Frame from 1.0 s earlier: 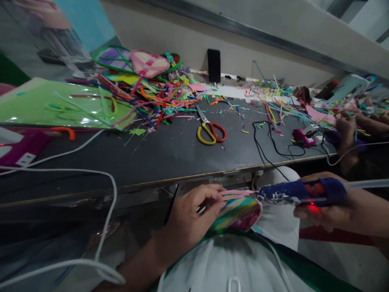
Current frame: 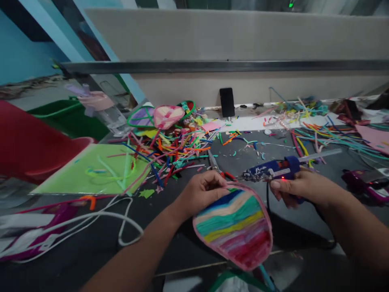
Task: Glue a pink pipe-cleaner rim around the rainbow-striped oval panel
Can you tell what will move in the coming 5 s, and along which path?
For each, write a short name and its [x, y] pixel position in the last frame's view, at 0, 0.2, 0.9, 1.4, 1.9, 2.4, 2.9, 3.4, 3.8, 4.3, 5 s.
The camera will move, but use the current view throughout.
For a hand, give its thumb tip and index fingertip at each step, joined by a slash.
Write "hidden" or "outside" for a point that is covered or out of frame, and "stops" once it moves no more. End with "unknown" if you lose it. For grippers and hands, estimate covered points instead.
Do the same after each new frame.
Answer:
blue hot glue gun: [277, 171] [280, 171] [270, 175] [274, 177] [274, 174] [271, 176] [277, 176] [270, 171] [270, 176] stops
left hand: [230, 193]/[225, 190] [230, 194]/[225, 193] [230, 199]/[226, 198] [231, 198]/[227, 198] [232, 201]/[228, 200] [232, 202]/[228, 201] [232, 200]/[228, 199] [230, 192]/[223, 187] [231, 193]/[227, 188] [231, 195]/[226, 191] [228, 189]/[228, 191]
right hand: [270, 186]/[280, 199] [273, 185]/[283, 199] [262, 191]/[278, 200] [267, 191]/[283, 202] [272, 187]/[279, 199] [269, 188]/[280, 197] [276, 187]/[289, 201] [269, 168]/[264, 184] [267, 169]/[282, 182] [245, 194]/[243, 184] [247, 198]/[243, 194]

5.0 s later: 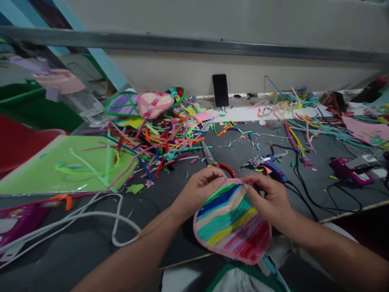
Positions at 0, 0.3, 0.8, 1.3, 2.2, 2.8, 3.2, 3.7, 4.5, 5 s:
rainbow-striped oval panel with pink rim: [232, 221] [231, 222] [231, 222] [232, 222] [232, 222] [232, 222] [229, 219] [232, 224] [233, 228] [233, 230]
left hand: [227, 179]/[226, 181] [224, 181]/[227, 181] [223, 181]/[228, 182] [229, 185]/[228, 185] [223, 183]/[229, 186] [228, 185]/[229, 186] [226, 180]/[223, 180] [229, 183]/[228, 183] [231, 186]/[230, 186] [231, 187]/[230, 187]
right hand: [246, 187]/[241, 183] [246, 188]/[240, 179] [245, 185]/[239, 181] [244, 184]/[240, 180] [245, 185]/[241, 183] [243, 182]/[241, 172] [251, 165]/[253, 174] [240, 178]/[234, 176] [239, 187]/[232, 184] [236, 186]/[232, 186]

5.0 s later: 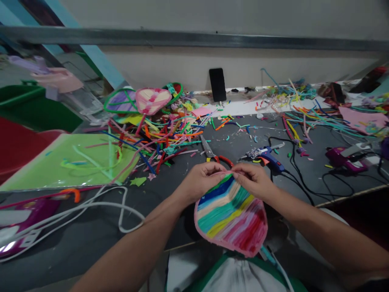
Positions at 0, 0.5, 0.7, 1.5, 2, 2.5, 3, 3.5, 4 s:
rainbow-striped oval panel with pink rim: [231, 214] [243, 170] [234, 170] [219, 185] [229, 202] [220, 205] [217, 206] [216, 206] [214, 200]
left hand: [228, 175]/[228, 176] [204, 153]/[205, 147] [219, 160]/[222, 153] [217, 168]/[219, 160] [233, 169]/[243, 155] [232, 170]/[233, 173] [223, 167]/[232, 167] [218, 167]/[231, 170] [218, 163]/[218, 151]
right hand: [234, 174]/[230, 175] [264, 142]/[262, 144] [257, 149]/[255, 149] [243, 169]/[244, 173] [245, 178]/[242, 178] [239, 187]/[239, 181] [238, 190]/[235, 179] [238, 192]/[233, 179] [239, 185]/[237, 170]

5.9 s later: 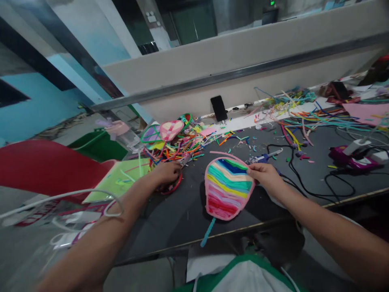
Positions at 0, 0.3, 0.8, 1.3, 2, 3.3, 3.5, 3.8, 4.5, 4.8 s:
rainbow-striped oval panel with pink rim: [228, 188] [221, 195] [220, 200] [221, 197] [221, 197] [220, 201] [222, 193] [221, 196] [227, 177] [223, 179]
right hand: [245, 171]/[243, 172] [235, 179]/[235, 178] [236, 178]/[239, 185] [240, 179]/[236, 183] [241, 185]/[234, 185] [235, 192]/[237, 193] [233, 194]/[237, 196] [230, 197]/[234, 200] [232, 175]/[230, 185] [230, 180]/[226, 188]

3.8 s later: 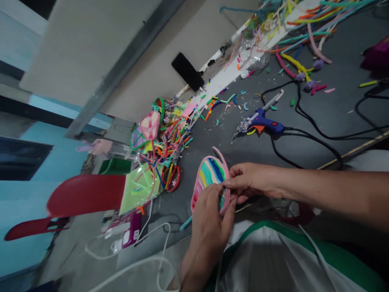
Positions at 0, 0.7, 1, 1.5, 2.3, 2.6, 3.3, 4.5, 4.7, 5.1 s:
rainbow-striped oval panel with pink rim: [210, 185] [207, 164] [205, 167] [201, 171] [204, 167] stops
blue hot glue gun: [260, 122] [260, 122] [260, 122] [260, 122] [257, 121] [252, 114] [241, 151] [238, 159] stops
left hand: [231, 201]/[227, 187] [206, 185]/[206, 173] [208, 185]/[207, 176] [201, 189]/[200, 178] [196, 190]/[209, 178] [196, 190]/[210, 178] [199, 188]/[209, 177] [196, 187]/[210, 178] stops
right hand: [220, 184]/[227, 184] [213, 158]/[213, 172] [214, 164]/[212, 175] [217, 173]/[214, 186] [264, 128]/[269, 116] [257, 129]/[254, 123] [238, 168]/[236, 162] [241, 173]/[263, 183] [242, 171]/[267, 180] unknown

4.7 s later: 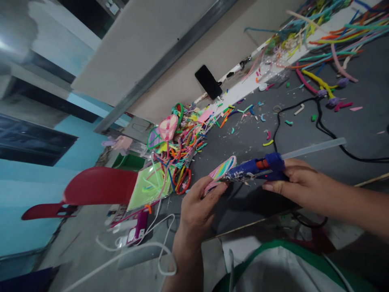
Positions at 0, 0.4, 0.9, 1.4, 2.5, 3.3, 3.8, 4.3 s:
blue hot glue gun: [258, 169] [259, 168] [261, 166] [262, 167] [267, 162] [260, 174] [262, 175] [284, 137]

